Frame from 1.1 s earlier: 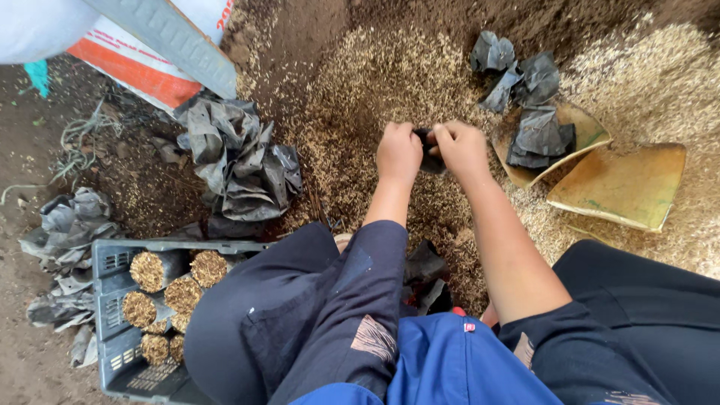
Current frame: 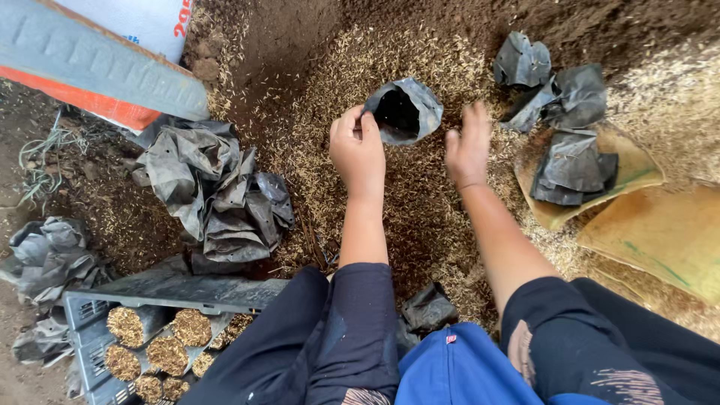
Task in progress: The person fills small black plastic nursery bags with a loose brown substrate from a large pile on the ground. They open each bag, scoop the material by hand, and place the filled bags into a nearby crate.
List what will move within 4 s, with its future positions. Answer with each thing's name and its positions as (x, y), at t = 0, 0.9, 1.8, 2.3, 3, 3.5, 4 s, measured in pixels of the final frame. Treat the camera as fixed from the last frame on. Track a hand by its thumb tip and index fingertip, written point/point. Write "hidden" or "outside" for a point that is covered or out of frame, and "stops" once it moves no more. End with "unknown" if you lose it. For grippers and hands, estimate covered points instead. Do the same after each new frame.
black plastic nursery bag: (403, 111) (379, 105) (368, 103) (373, 104) (393, 103) (418, 109) (420, 102)
left hand: (366, 115)/(365, 110) (343, 110)/(340, 104) (333, 113)/(333, 108) (338, 113)/(338, 109) (358, 114)/(356, 111) (382, 112)/(381, 106) (386, 108)/(385, 103)
right hand: (455, 131)/(470, 106) (431, 105)/(437, 86) (379, 172)/(386, 142) (398, 183)/(395, 174) (477, 131)/(465, 122) (617, 125)/(618, 114) unknown

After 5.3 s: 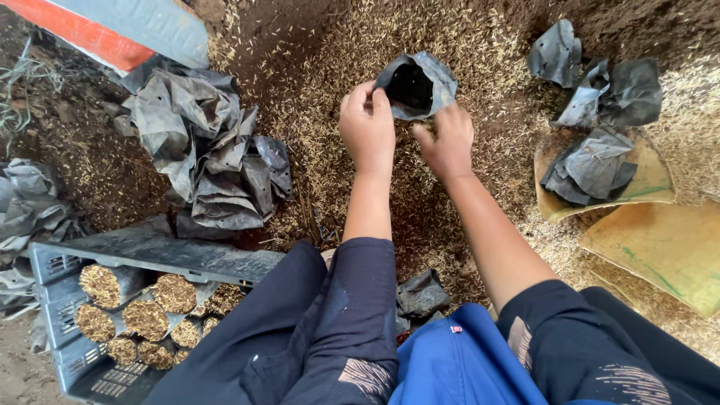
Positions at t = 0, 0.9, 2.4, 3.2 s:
black plastic nursery bag: (416, 87) (422, 84) (451, 143) (452, 134)
left hand: (380, 89)/(379, 84) (385, 88)/(385, 83) (434, 135)/(432, 123) (423, 114)/(424, 118)
right hand: (419, 135)/(433, 118) (456, 148)/(449, 146) (452, 124)/(452, 110) (432, 186)/(437, 165)

